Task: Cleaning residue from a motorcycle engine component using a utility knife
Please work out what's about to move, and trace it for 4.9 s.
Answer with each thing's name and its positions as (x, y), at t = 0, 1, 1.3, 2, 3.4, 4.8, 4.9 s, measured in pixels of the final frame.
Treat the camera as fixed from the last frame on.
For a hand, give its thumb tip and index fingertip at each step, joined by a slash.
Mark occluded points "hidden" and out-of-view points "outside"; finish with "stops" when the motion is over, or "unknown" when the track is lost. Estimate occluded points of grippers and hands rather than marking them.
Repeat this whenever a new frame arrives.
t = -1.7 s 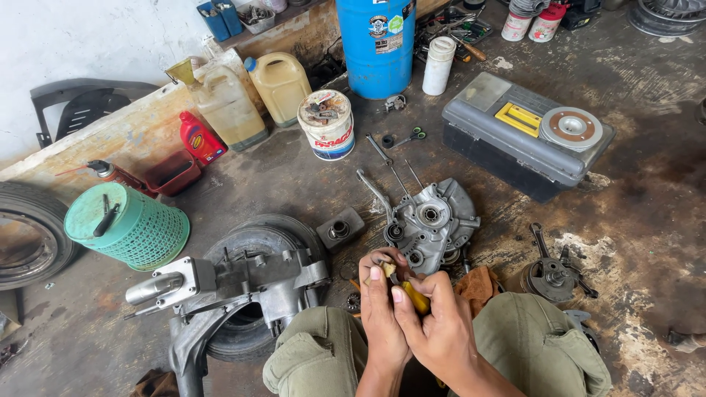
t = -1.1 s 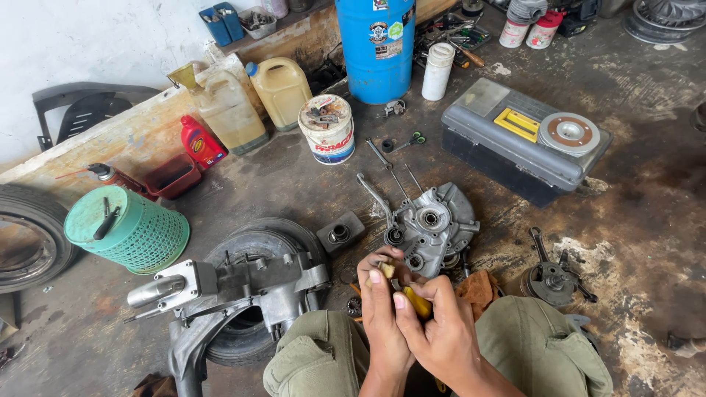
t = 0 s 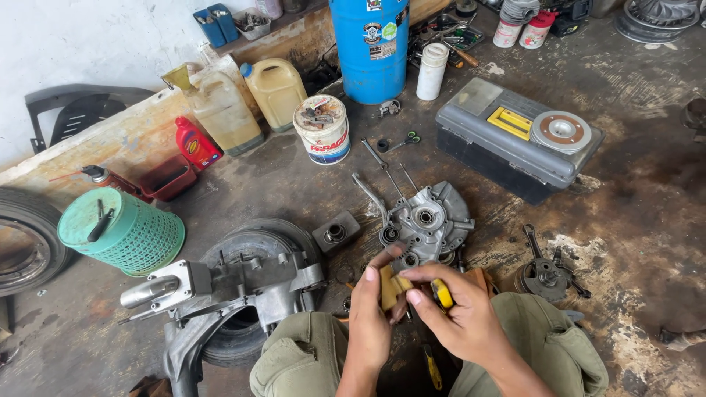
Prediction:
yellow utility knife: (441, 293) (408, 303) (411, 304) (413, 302) stops
small tan cross-shaped engine part: (392, 287) (363, 265) (369, 268) stops
left hand: (367, 269)/(400, 249) (362, 271)/(369, 242) (345, 276)/(377, 242) (351, 276)/(371, 247) (368, 270)/(370, 245) stops
right hand: (416, 298)/(409, 277) (397, 310)/(408, 274) (400, 311)/(409, 274) (396, 304)/(415, 293) (395, 297)/(412, 292) stops

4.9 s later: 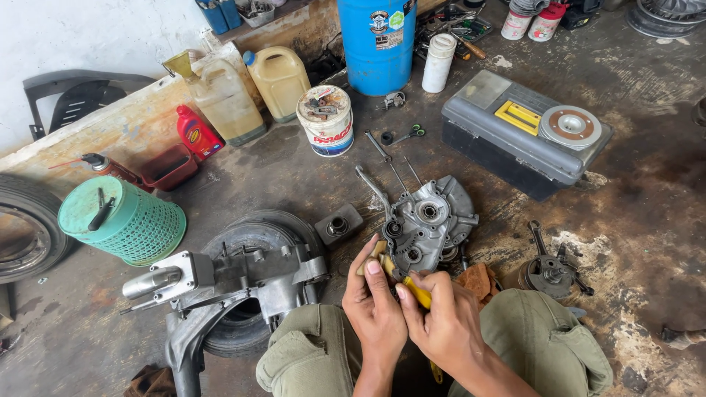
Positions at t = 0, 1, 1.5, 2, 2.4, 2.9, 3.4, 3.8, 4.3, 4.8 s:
yellow utility knife: (418, 292) (415, 293) (416, 294) (438, 274) (441, 280) (454, 288) (434, 296) (429, 299) (414, 303) (405, 298)
small tan cross-shaped engine part: (379, 258) (377, 257) (377, 259) (385, 261) (392, 265) (390, 266) (395, 278) (385, 273) (396, 281) (394, 279)
left hand: (376, 266)/(376, 242) (373, 266)/(374, 242) (374, 267)/(375, 243) (384, 271)/(383, 243) (393, 274)/(392, 246) (386, 274)/(385, 244) (372, 265)/(402, 265) (365, 254)/(388, 258) (384, 257)/(419, 266) (379, 257)/(411, 266)
right hand: (401, 291)/(420, 287) (397, 294)/(418, 290) (399, 294)/(420, 289) (426, 281)/(417, 269) (415, 286)/(411, 277) (440, 285)/(448, 272) (414, 302)/(413, 279) (415, 310)/(419, 256) (404, 310)/(395, 279) (405, 306)/(394, 278)

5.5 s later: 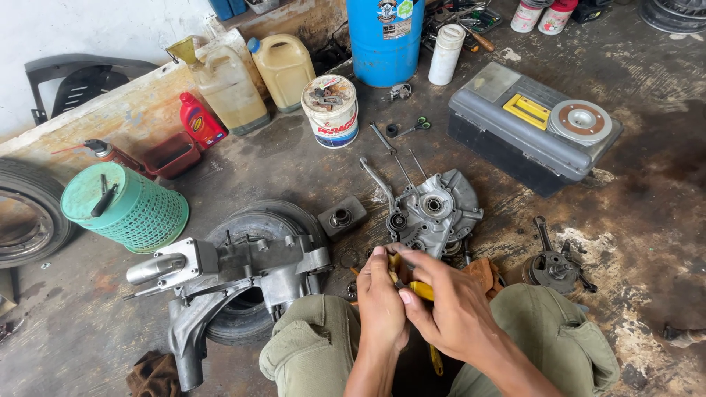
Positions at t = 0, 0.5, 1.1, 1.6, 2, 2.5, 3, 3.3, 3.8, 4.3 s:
left hand: (378, 253)/(407, 251) (371, 251)/(406, 253) (374, 253)/(407, 255) (372, 253)/(406, 255) (380, 252)/(410, 255) (384, 252)/(416, 258) (389, 251)/(420, 260) stops
right hand: (408, 293)/(412, 247) (404, 293)/(420, 260) (404, 296)/(420, 265) (401, 294)/(419, 265) (413, 295)/(428, 261) (407, 299)/(423, 264) stops

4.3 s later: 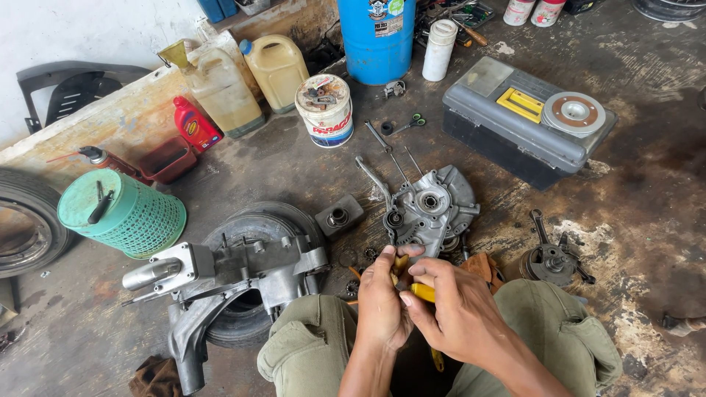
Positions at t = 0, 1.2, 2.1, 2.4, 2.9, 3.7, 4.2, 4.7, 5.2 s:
yellow utility knife: (422, 291) (417, 292) (441, 281) (436, 280) (454, 285) (487, 280) (463, 271) (455, 273) (455, 268)
small tan cross-shaped engine part: (399, 268) (393, 266) (397, 278) (395, 278) (396, 276) (422, 264) (409, 262) (400, 256) (397, 255)
left hand: (386, 250)/(417, 253) (380, 248)/(413, 248) (375, 252)/(402, 243) (376, 248)/(408, 244) (377, 252)/(407, 244) (406, 271)/(420, 256) (398, 259)/(410, 253) (395, 262)/(398, 249) (399, 265)/(394, 252)
right hand: (408, 300)/(419, 265) (402, 295)/(420, 268) (411, 287)/(407, 279) (410, 283)/(407, 279) (419, 296)/(411, 271) (450, 282)/(450, 269) (438, 272)/(439, 243) (439, 278)/(447, 256) (448, 275)/(443, 249)

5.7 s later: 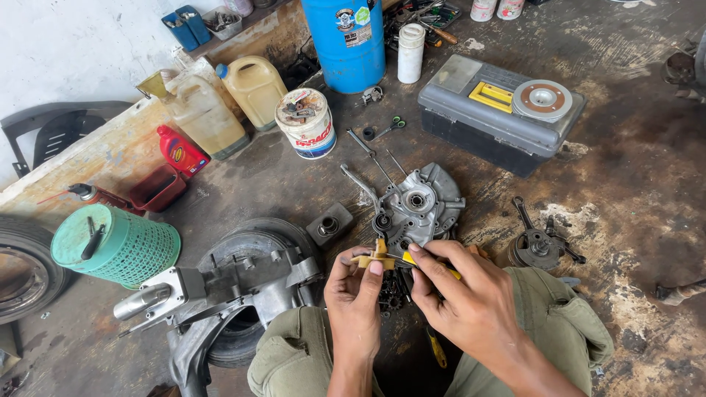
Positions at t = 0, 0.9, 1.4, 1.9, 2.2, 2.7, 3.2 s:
yellow utility knife: (426, 264) (446, 271) (432, 278) (435, 274) (451, 264) (439, 270) (438, 274)
small tan cross-shaped engine part: (376, 258) (376, 264) (391, 278) (394, 277) (393, 276) (388, 271) (398, 268)
left hand: (379, 268)/(374, 255) (376, 273)/(370, 252) (388, 281)/(398, 253) (391, 280)/(399, 253) (389, 277)/(395, 251) (385, 274)/(388, 247) (398, 284)/(396, 248)
right hand: (423, 272)/(414, 247) (428, 272)/(436, 246) (408, 273)/(408, 276) (413, 264)/(408, 265) (434, 244)/(425, 252) (436, 272)/(414, 238) (420, 277)/(412, 258)

